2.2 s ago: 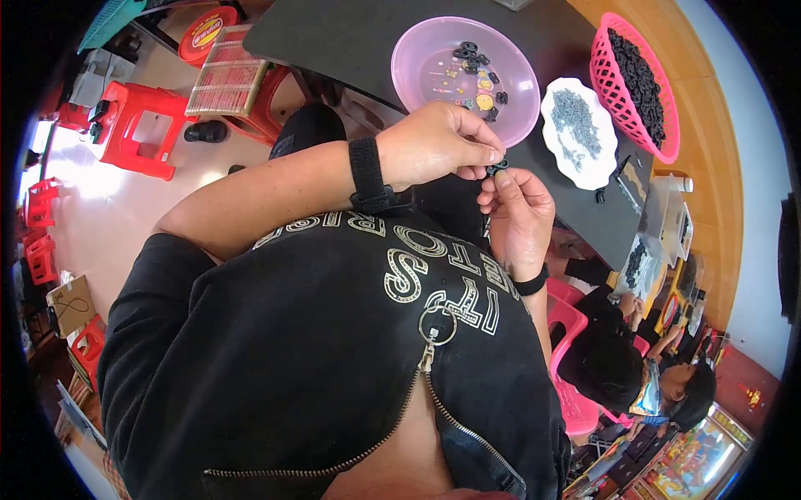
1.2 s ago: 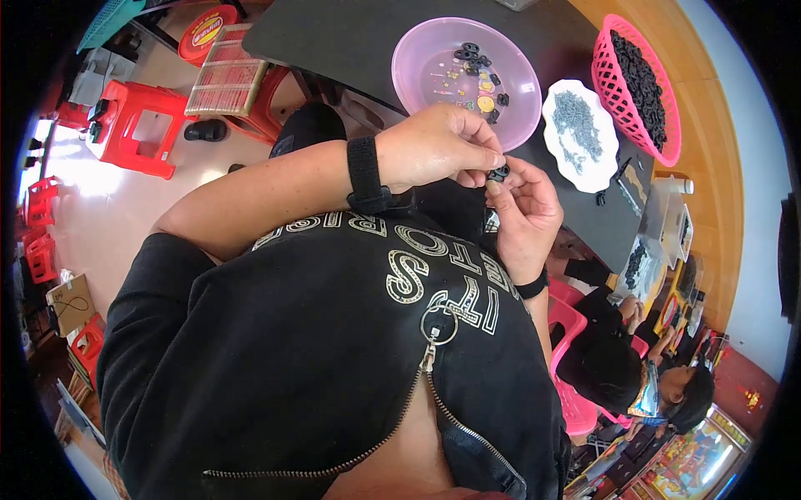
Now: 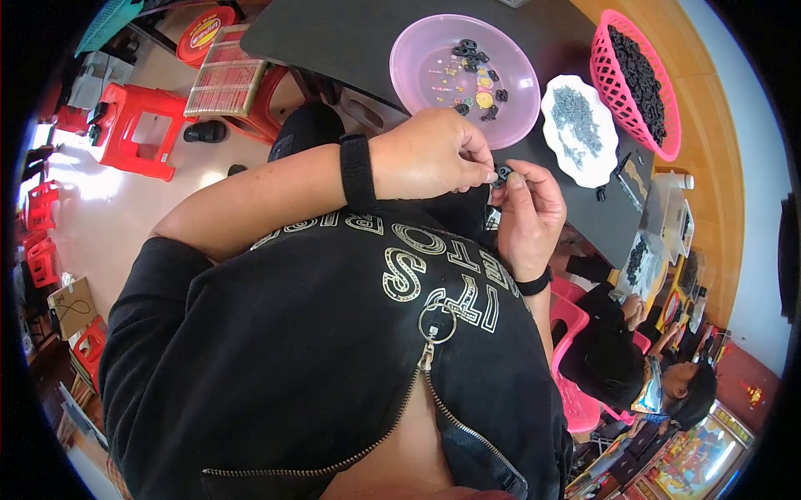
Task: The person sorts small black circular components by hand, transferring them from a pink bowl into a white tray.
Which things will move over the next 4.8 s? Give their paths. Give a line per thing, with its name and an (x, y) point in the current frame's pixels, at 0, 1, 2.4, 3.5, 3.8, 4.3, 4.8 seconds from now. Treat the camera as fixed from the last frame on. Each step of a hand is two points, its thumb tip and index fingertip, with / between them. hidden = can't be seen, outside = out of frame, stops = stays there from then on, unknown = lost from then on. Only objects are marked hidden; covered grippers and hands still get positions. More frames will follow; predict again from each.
small black oval plastic component: (502, 175) (504, 167) (505, 163) (512, 164) (509, 164) (505, 168) (509, 159)
left hand: (492, 174)/(484, 178) (494, 167)/(506, 154) (495, 161)/(505, 148) (500, 156)/(499, 162) (500, 158)/(497, 166) (496, 162)/(501, 151) (498, 158)/(512, 144)
right hand: (513, 176)/(512, 162) (516, 170)/(515, 155) (517, 168)/(515, 151) (498, 173)/(518, 149) (502, 174)/(514, 151) (513, 173)/(510, 155) (521, 170)/(523, 149)

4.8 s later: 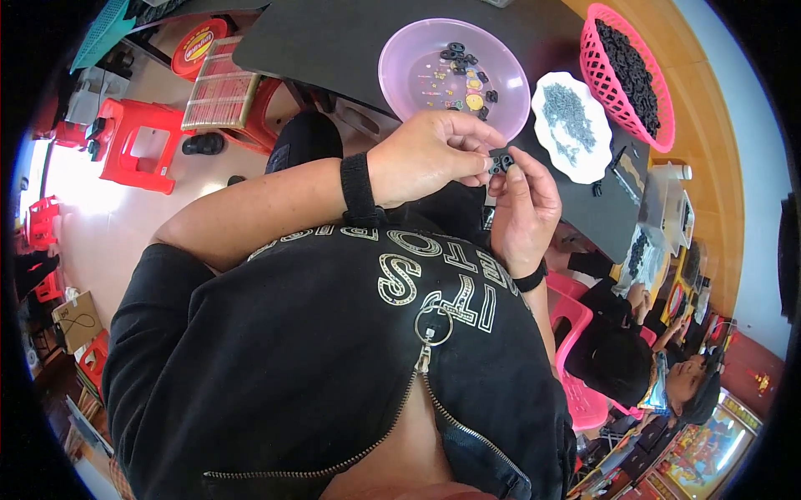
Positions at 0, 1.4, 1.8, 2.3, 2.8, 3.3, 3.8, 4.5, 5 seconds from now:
left hand: (489, 160)/(503, 144) (489, 156)/(498, 145) (490, 161)/(491, 150) (490, 162)/(490, 153) (497, 156)/(491, 166) (497, 156)/(492, 165) (493, 156)/(488, 166) (490, 156)/(492, 150) (485, 153)/(491, 147)
right hand: (514, 170)/(514, 149) (484, 176)/(500, 148) (480, 178)/(498, 148) (480, 179)/(497, 152) (481, 180)/(498, 152) (482, 177)/(498, 155) (478, 177)/(498, 152) (485, 177)/(504, 160) (491, 172)/(486, 172)

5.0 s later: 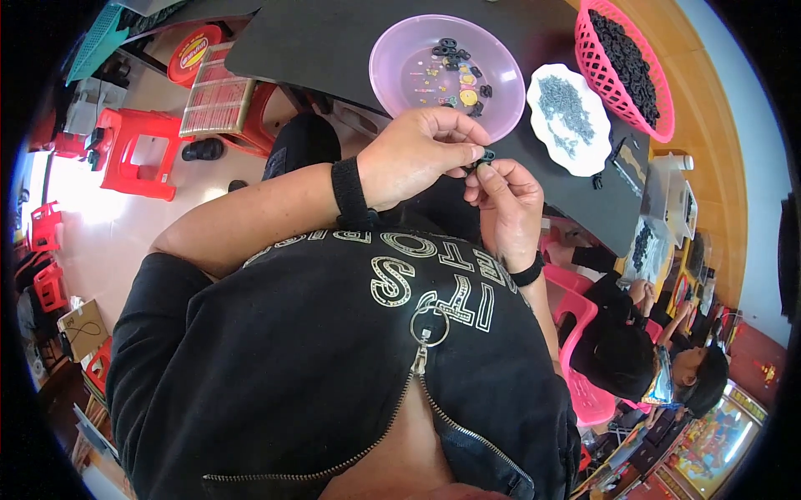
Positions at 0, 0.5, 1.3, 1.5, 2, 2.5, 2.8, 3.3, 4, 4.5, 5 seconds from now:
left hand: (480, 149)/(486, 143) (481, 147)/(488, 142) (479, 144)/(487, 136) (480, 148)/(486, 142) (481, 148)/(487, 145) (482, 155)/(487, 152) (481, 151)/(485, 146) (482, 163)/(482, 171) stops
right hand: (487, 167)/(482, 168) (489, 166)/(482, 164) (489, 165)/(483, 164) (488, 166)/(482, 164) (484, 168)/(483, 169) (481, 174)/(483, 172) (472, 177)/(487, 149) stops

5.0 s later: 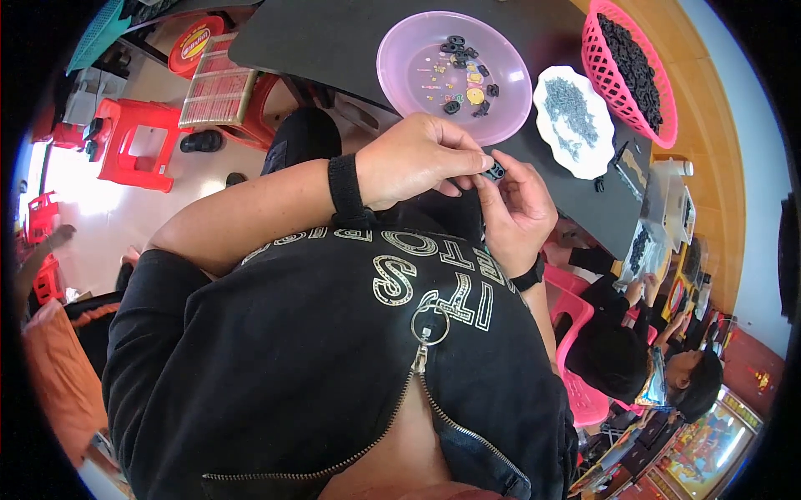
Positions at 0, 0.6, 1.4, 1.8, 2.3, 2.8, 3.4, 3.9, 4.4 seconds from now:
left hand: (492, 157)/(485, 168) (493, 158)/(485, 171) (458, 113)/(472, 124) (469, 114)/(477, 118) (514, 490)/(576, 469) (452, 134)/(515, 139) (331, 25)/(349, 12) (336, 40)/(345, 44) (326, 36)/(335, 36)
right hand: (478, 179)/(496, 153) (477, 178)/(492, 158) (556, 144)/(566, 127) (575, 159)/(578, 148) (618, 189)/(624, 182) (615, 186)/(618, 181) (613, 189)/(615, 184) (612, 190)/(614, 182) (610, 177)/(610, 169)

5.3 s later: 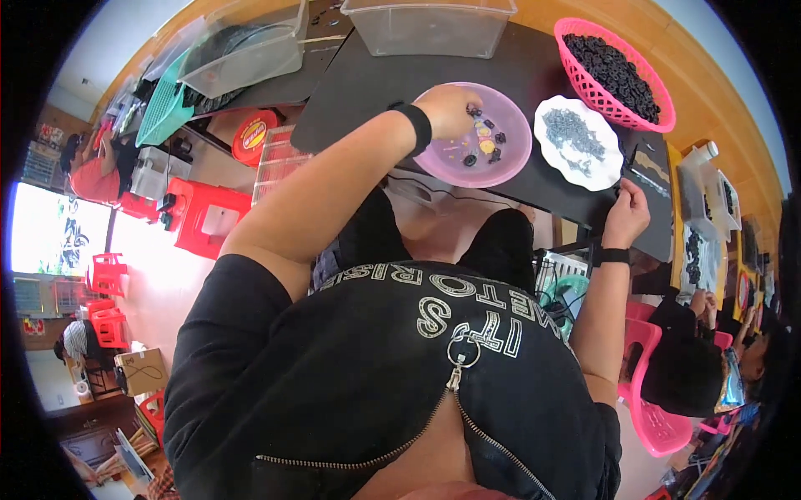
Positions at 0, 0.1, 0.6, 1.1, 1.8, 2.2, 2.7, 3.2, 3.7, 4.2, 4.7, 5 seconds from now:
small black oval plastic component: (469, 160) (469, 160) (469, 160) (469, 160) (469, 160) (469, 160) (469, 160) (478, 161) (487, 162) (496, 164) (499, 179) (508, 190)
left hand: (471, 116)/(478, 105) (471, 128)/(480, 115) (460, 132)/(469, 127) (438, 202)/(451, 186) (422, 200)/(431, 193) (428, 197)/(435, 197) (440, 160)/(445, 156) (462, 173)/(461, 164) (477, 144)/(477, 146) (487, 160)/(494, 155) (490, 173)/(499, 172) (495, 181)/(504, 180)
right hand: (626, 187)/(623, 181) (625, 189)/(621, 183) (626, 191)/(621, 184) (616, 188)/(616, 180) (592, 155)/(591, 147) (583, 151)/(586, 153) (587, 150)/(590, 149) (594, 154)/(596, 152) (598, 149)/(600, 149) (511, 182)/(511, 161) (506, 188)/(505, 170) (514, 184)/(510, 172)

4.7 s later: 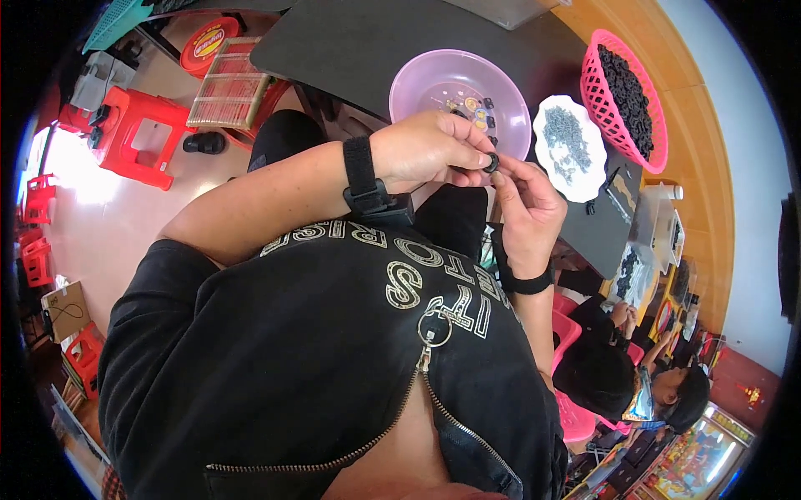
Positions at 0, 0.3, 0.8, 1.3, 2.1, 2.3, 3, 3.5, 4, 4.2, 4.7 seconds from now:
small black oval plastic component: (491, 162) (496, 178) (493, 163) (485, 170) (465, 117) (462, 109) hidden hidden hidden hidden hidden
left hand: (487, 155)/(494, 155) (491, 166)/(497, 166) (488, 163)/(495, 158) (480, 174)/(487, 169) (465, 122)/(474, 112) (464, 115)/(473, 100) (419, 80)/(424, 50) (413, 73)/(424, 55) (415, 71)/(425, 54) (414, 67)/(423, 52) (420, 66)/(426, 53)
right hand: (496, 175)/(502, 156) (504, 172)/(504, 159) (502, 174)/(500, 171) (491, 180)/(492, 180) (558, 168)/(555, 166) (571, 178)/(568, 177) (568, 76)/(580, 69) (564, 65)/(577, 72) (555, 60)/(565, 68) (542, 59)/(546, 61) (550, 66)/(547, 65)

